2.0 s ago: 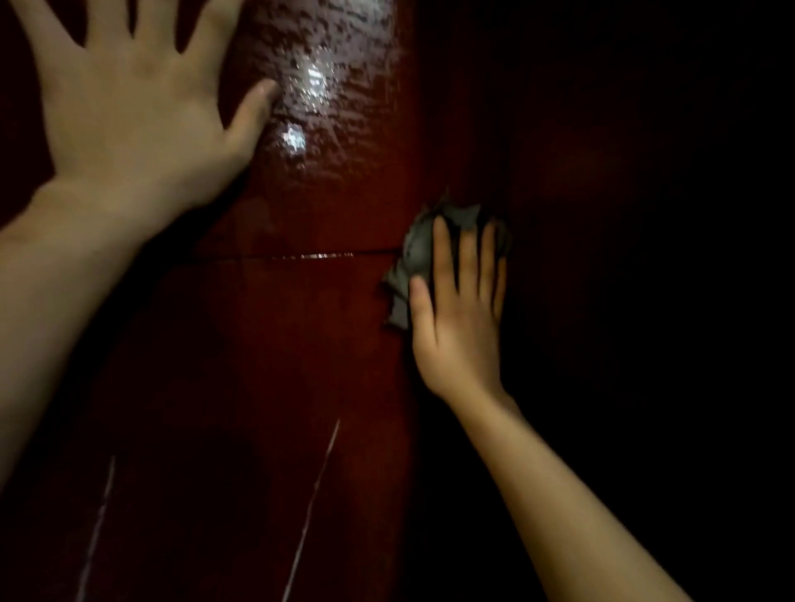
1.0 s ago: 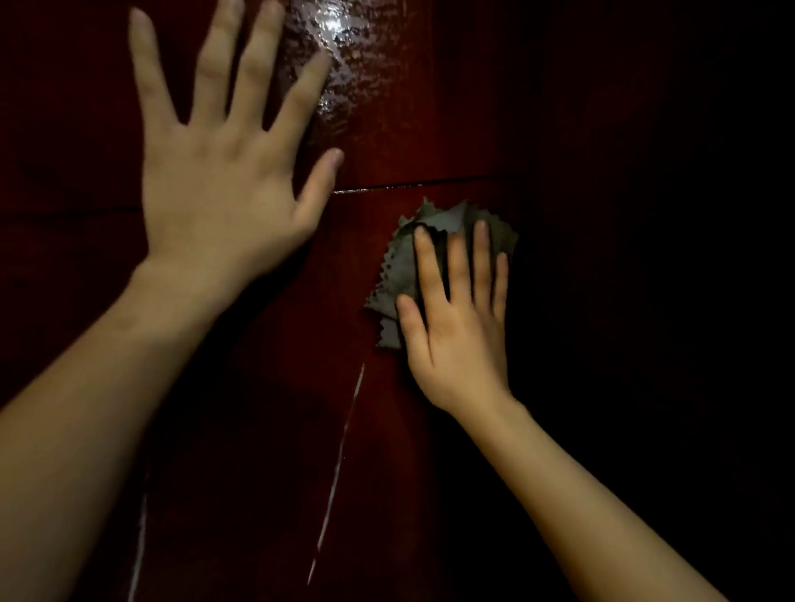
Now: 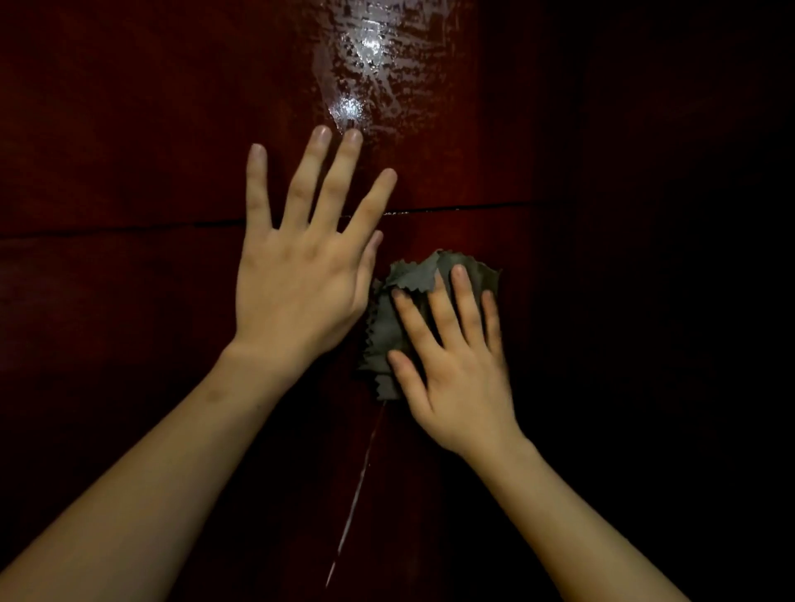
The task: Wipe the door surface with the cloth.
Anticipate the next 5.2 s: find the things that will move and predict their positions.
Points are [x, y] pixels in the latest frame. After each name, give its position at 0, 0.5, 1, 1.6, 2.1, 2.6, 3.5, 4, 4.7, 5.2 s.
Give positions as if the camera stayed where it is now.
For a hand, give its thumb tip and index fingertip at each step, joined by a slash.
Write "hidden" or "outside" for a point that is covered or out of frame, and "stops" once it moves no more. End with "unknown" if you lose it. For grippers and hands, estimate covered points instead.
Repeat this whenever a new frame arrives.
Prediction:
gray cloth with zigzag edges: [425, 310] [327, 359] [453, 360] [378, 306] [137, 341] outside outside outside outside [108, 517]
left hand: [373, 230]/[378, 162] [244, 250]/[230, 178] [223, 281]/[217, 214] outside outside outside outside outside outside outside
right hand: [398, 345]/[406, 283] [297, 400]/[298, 337] [419, 373]/[464, 331] [345, 312]/[406, 276] [106, 384]/[122, 311] outside outside outside outside [63, 550]/[130, 488]

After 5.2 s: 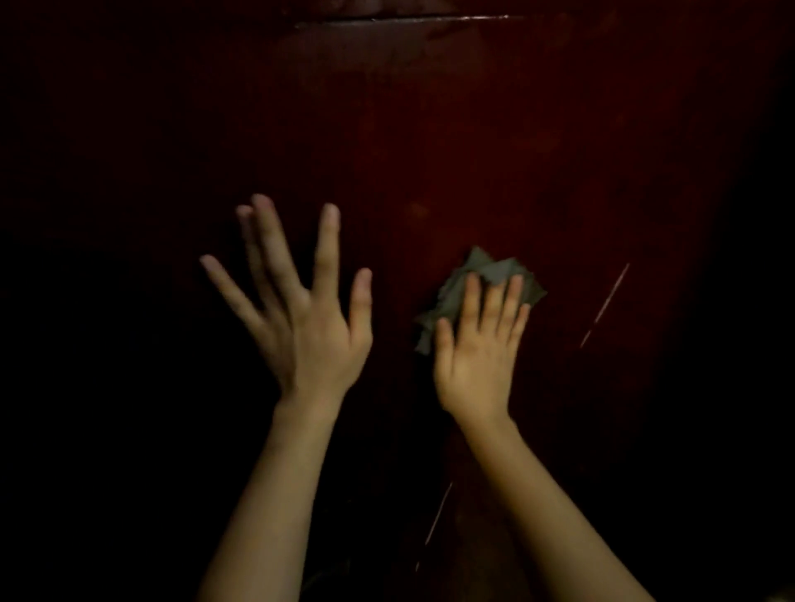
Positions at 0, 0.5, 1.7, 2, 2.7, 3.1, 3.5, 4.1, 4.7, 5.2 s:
gray cloth with zigzag edges: [476, 292] [500, 309] [744, 46] [723, 94] [553, 304] [673, 292] [661, 269] [717, 229] [714, 116] [649, 303]
left hand: [359, 264]/[315, 206] [411, 253]/[383, 205] [599, 154]/[571, 90] [592, 160]/[565, 95] [596, 151]/[554, 99] [605, 174]/[576, 124] [616, 195]/[612, 136] [618, 197]/[611, 144] [627, 191]/[606, 150] [595, 251]/[585, 210]
right hand: [448, 315]/[483, 273] [470, 327]/[505, 286] [712, 74]/[750, 21] [683, 126]/[725, 72] [534, 330]/[538, 295] [650, 298]/[683, 270] [637, 283]/[651, 248] [686, 243]/[721, 204] [721, 128]/[740, 92] [620, 321]/[654, 284]

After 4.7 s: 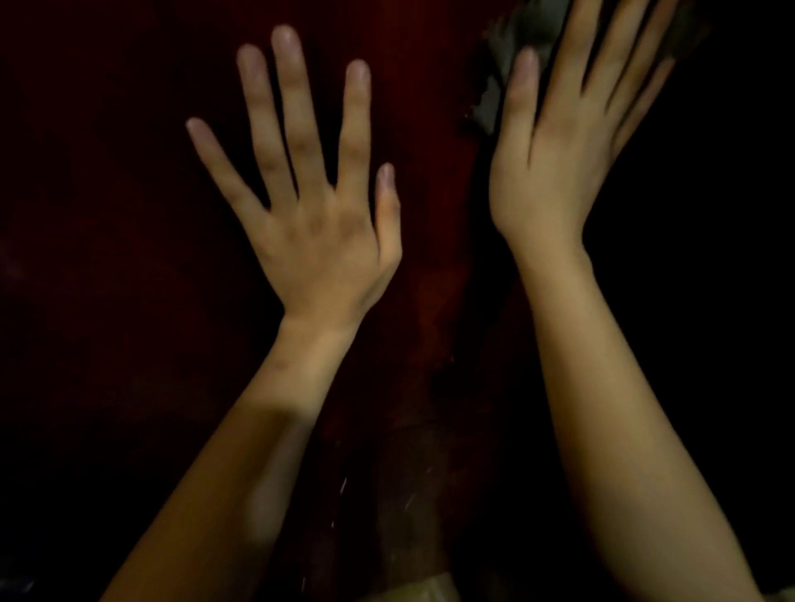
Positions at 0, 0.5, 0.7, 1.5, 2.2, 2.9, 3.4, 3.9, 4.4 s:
gray cloth with zigzag edges: [547, 37] [451, 324] [354, 327] outside outside outside outside [199, 492] [259, 477]
left hand: [370, 153]/[327, 73] [334, 243]/[319, 177] [212, 310]/[183, 252] outside outside outside outside [57, 497]/outside [162, 503]/[84, 481]
right hand: [543, 60]/outside [415, 341]/[459, 299] [309, 354]/[337, 303] outside outside outside outside [188, 507]/[177, 473] [254, 490]/[240, 467]

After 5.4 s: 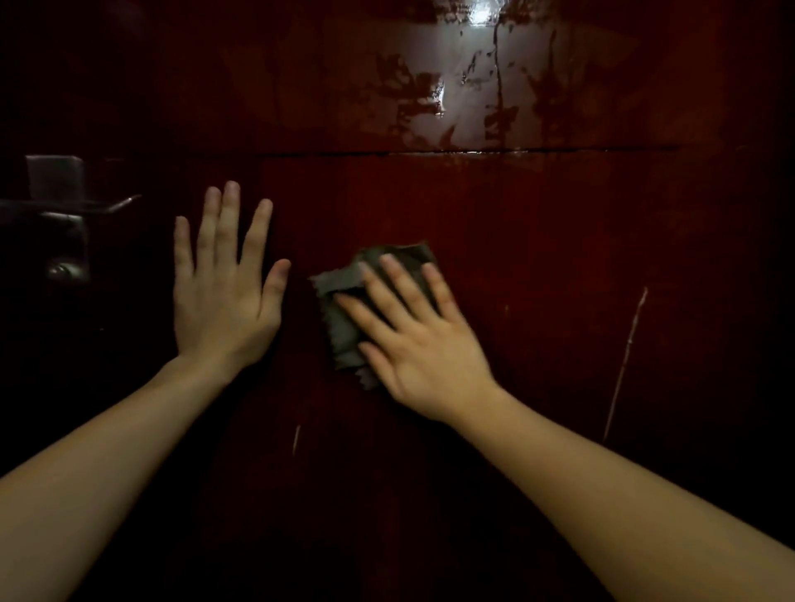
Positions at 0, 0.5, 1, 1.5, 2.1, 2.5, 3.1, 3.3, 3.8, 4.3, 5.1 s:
gray cloth with zigzag edges: [370, 303] [310, 329] [190, 240] [71, 294] [74, 276] [96, 278] [156, 257] [143, 211] [26, 143] [56, 129] [8, 225]
left hand: [277, 257]/[254, 197] [161, 312]/[151, 254] [84, 316]/[21, 253] outside [35, 352]/[6, 288] [42, 349]/outside [128, 327]/[44, 279] [123, 327]/[43, 278] [121, 325]/[48, 278] [125, 327]/[49, 278] [121, 321]/[59, 281]
right hand: [369, 340]/[353, 287] [290, 369]/[278, 312] [162, 291]/[166, 230] [74, 344]/[34, 285] [65, 332]/[38, 267] [89, 319]/[72, 249] [142, 291]/[154, 213] [126, 237]/[130, 162] [41, 192]/outside [64, 171]/[29, 114] [8, 238]/outside

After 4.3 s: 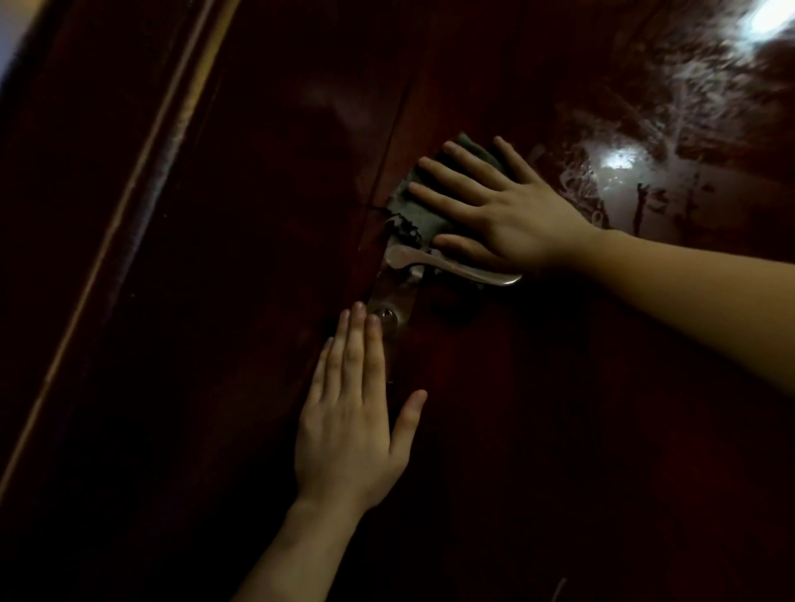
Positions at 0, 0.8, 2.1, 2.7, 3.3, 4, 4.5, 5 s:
gray cloth with zigzag edges: [443, 199] [395, 269] [510, 368] [495, 370] outside outside outside outside
left hand: [420, 389]/[369, 318] [417, 381]/[366, 322] [419, 387]/[367, 315] [415, 387]/[374, 316] [652, 481]/[642, 403] outside/[775, 449] outside outside
right hand: [440, 234]/[417, 181] [404, 283]/[380, 222] [529, 389]/[517, 325] [518, 401]/[507, 336] outside outside outside outside

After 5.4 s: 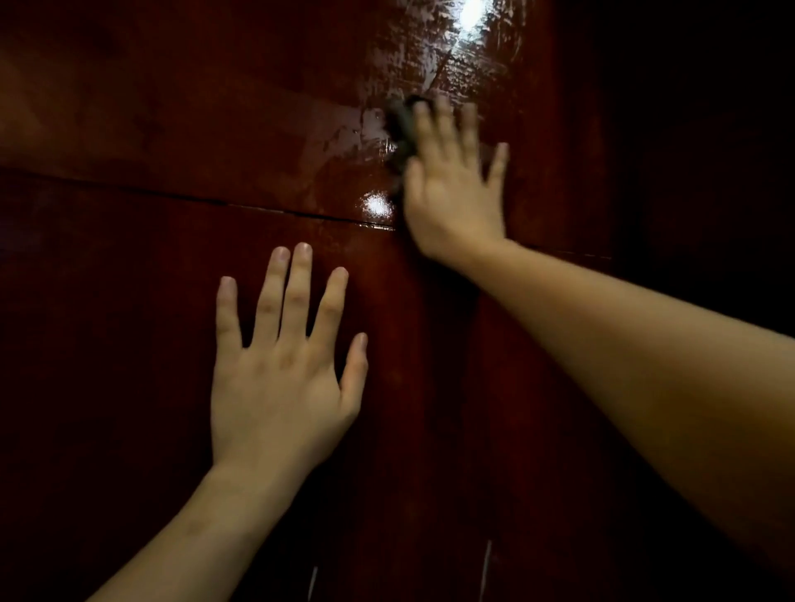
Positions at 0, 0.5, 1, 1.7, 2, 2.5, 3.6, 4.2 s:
gray cloth with zigzag edges: [409, 140] [447, 270] outside outside [341, 519] outside outside outside
left hand: [354, 339]/[328, 268] [357, 337]/[329, 265] [382, 512]/[388, 432] outside outside outside outside outside
right hand: [414, 162]/[426, 103] [463, 299]/[470, 232] outside/[498, 569] outside [338, 561]/[389, 485] outside outside outside

